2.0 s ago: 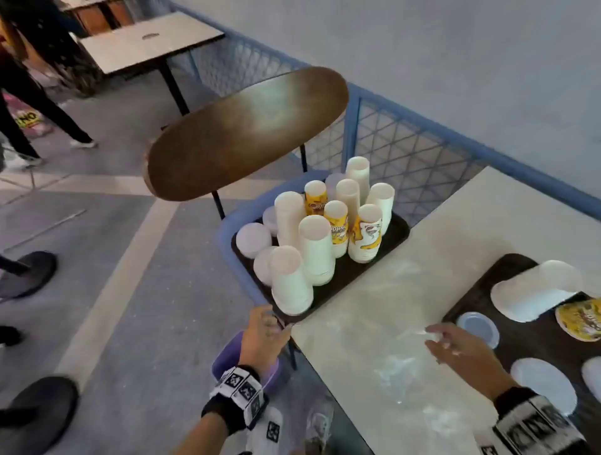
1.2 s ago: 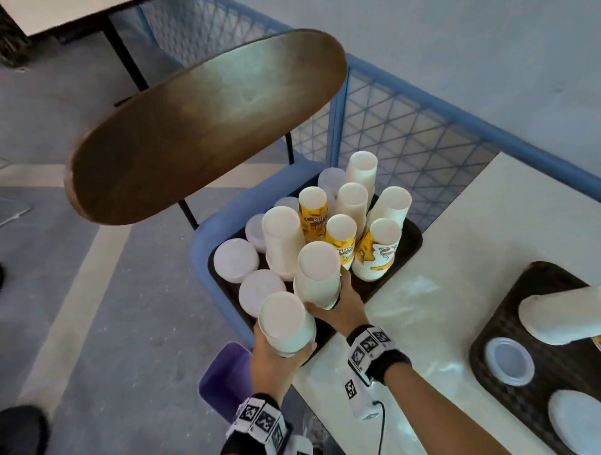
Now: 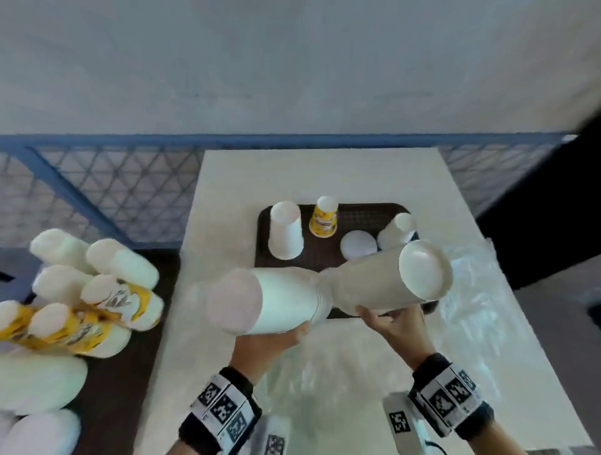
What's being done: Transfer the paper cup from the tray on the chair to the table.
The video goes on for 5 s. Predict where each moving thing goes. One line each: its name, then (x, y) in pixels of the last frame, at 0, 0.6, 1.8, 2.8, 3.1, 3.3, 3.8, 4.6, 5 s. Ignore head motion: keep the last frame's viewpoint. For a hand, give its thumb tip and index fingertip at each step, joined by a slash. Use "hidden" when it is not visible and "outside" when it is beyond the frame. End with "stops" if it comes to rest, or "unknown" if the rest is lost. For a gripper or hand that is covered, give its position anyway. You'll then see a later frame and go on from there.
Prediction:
tall white paper cup stack: (269, 300) (462, 194) hidden hidden hidden hidden (449, 207) stops
tall white paper cup stack: (387, 280) (507, 226) hidden hidden hidden hidden (489, 236) stops
cup stack with yellow lettered cup: (80, 331) (80, 331) (80, 331) (104, 377) (105, 376) (109, 373) (302, 323) (494, 281) (501, 284)
cup stack with yellow and white cartoon cup: (124, 302) (124, 302) (124, 302) (134, 297) (133, 310) (149, 301) (411, 312) (532, 327) (535, 330)
left hand: (315, 328)/(295, 315) (476, 221)/(441, 196) (115, 366)/(97, 357) (129, 371)/(85, 369) (134, 374)/(93, 364) (139, 374)/(101, 364) (315, 348)/(302, 319) (500, 304)/(483, 271) (490, 312)/(471, 270)
right hand: (357, 313)/(366, 289) (477, 240)/(511, 232) (178, 321)/(184, 289) (120, 325)/(141, 279) (118, 336)/(138, 292) (123, 330)/(151, 289) (384, 323)/(398, 312) (502, 325)/(538, 327) (500, 333)/(558, 336)

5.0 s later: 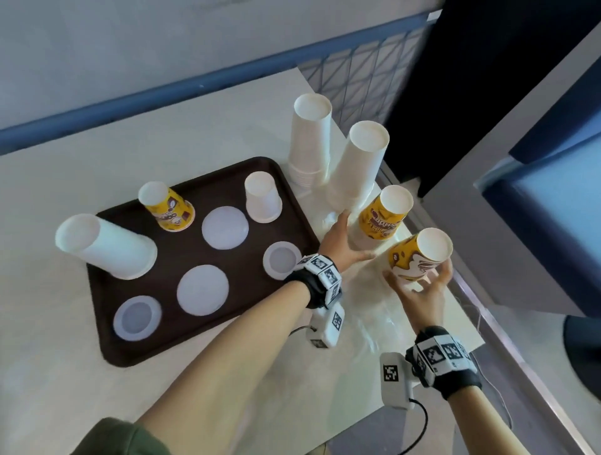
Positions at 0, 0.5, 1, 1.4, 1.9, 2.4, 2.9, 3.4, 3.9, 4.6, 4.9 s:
wide white paper cup stack: outside outside outside outside outside outside outside (318, 289) (369, 260) (370, 266) (370, 266)
slim white paper cup stack: outside outside outside outside outside outside (117, 363) (421, 330) (446, 304) (427, 317) (427, 317)
left hand: (374, 254)/(350, 212) (31, 430)/(16, 405) outside outside outside outside outside (337, 340)/(309, 282) (377, 295)/(351, 253) (116, 402)/(113, 383) outside
right hand: (386, 273)/(439, 255) (218, 406)/(191, 397) outside outside outside outside (86, 413)/(139, 336) (388, 341)/(433, 320) (412, 313)/(449, 303) (215, 369)/(212, 361) outside

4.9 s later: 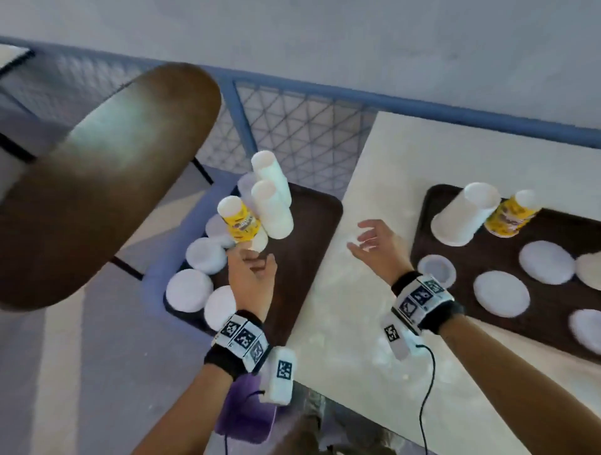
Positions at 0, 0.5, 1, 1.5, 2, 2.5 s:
cup stack with yellow printed cup: (242, 223) (241, 222) (267, 254) (269, 256) (390, 253) outside
white paper cup stack: (272, 209) (271, 207) (307, 225) (307, 226) (513, 311) outside
left hand: (271, 256)/(252, 242) (254, 219)/(230, 204) (286, 258)/(259, 237) (287, 261)/(260, 247) (419, 283)/(401, 254) outside
right hand: (347, 247)/(357, 230) (258, 215)/(277, 183) (298, 237)/(313, 203) (288, 237)/(315, 215) (479, 309)/(517, 302) outside

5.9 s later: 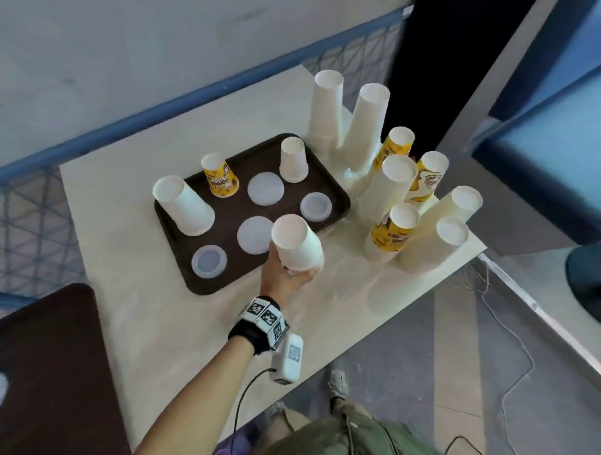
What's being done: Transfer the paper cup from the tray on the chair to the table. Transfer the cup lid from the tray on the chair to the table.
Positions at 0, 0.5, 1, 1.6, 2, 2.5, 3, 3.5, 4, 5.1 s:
large white lid stack: outside outside outside outside outside outside outside (88, 335) (140, 279) (119, 285)
large white lid stack: outside outside outside outside outside (78, 446) (74, 355) (116, 241) (131, 241) (131, 236)

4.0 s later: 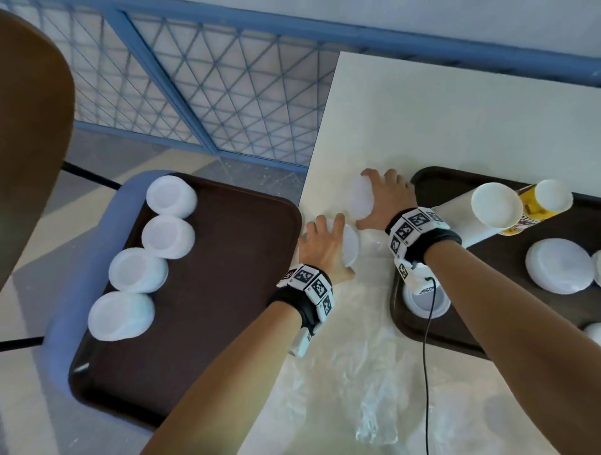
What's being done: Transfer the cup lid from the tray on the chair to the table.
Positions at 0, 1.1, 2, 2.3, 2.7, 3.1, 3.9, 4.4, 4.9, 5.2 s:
large white lid stack: (361, 197) (374, 200) stops
small white lid stack: (121, 315) (129, 322) (137, 354) (135, 358) (137, 348) (291, 328) (320, 313) (312, 323) stops
small white lid stack: (138, 271) (132, 273) (188, 320) (196, 328) (277, 335) (351, 300) (351, 304) (362, 313) stops
small white lid stack: (168, 236) (168, 236) (168, 236) (168, 236) (168, 236) (168, 236) (168, 236) (168, 236) (166, 231) (149, 316)
left hand: (350, 273)/(339, 215) (149, 329)/(110, 299) (153, 374)/(133, 330) (157, 378)/(129, 336) (159, 369)/(126, 328) (303, 358)/(288, 298) (325, 343)/(322, 288) (218, 286)/(193, 265) (184, 237)/(147, 218) (164, 325)/(133, 290)
right hand: (355, 225)/(366, 175) (138, 289)/(113, 250) (187, 348)/(169, 301) (196, 359)/(183, 307) (271, 365)/(273, 309) (340, 328)/(348, 277) (344, 331)/(348, 275) (306, 292)/(321, 257) (197, 229)/(211, 199) (159, 223)/(171, 179)

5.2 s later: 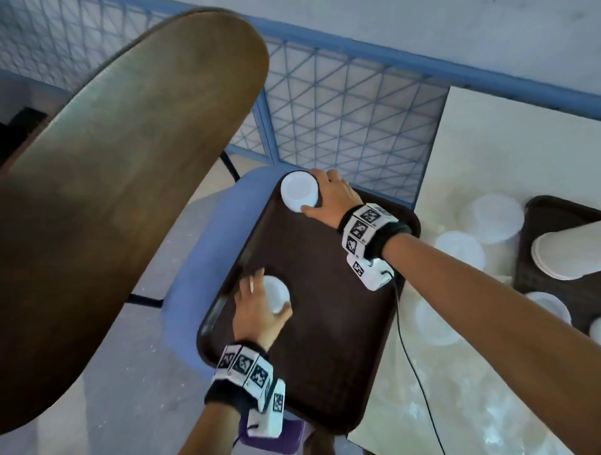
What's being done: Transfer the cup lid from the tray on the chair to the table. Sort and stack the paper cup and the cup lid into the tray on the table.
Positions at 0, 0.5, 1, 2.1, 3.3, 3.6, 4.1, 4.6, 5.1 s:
small white lid stack: (273, 294) (262, 343) (270, 346) (426, 379) (421, 383) stops
small white lid stack: (300, 190) (299, 204) (315, 286) (466, 378) (481, 385) stops
left hand: (288, 304)/(261, 268) (274, 358)/(262, 310) (277, 371)/(270, 321) (431, 413)/(427, 355) outside outside outside outside outside
right hand: (302, 210)/(313, 174) (292, 227)/(290, 185) (315, 316)/(305, 266) (466, 414)/(475, 356) outside outside outside outside outside

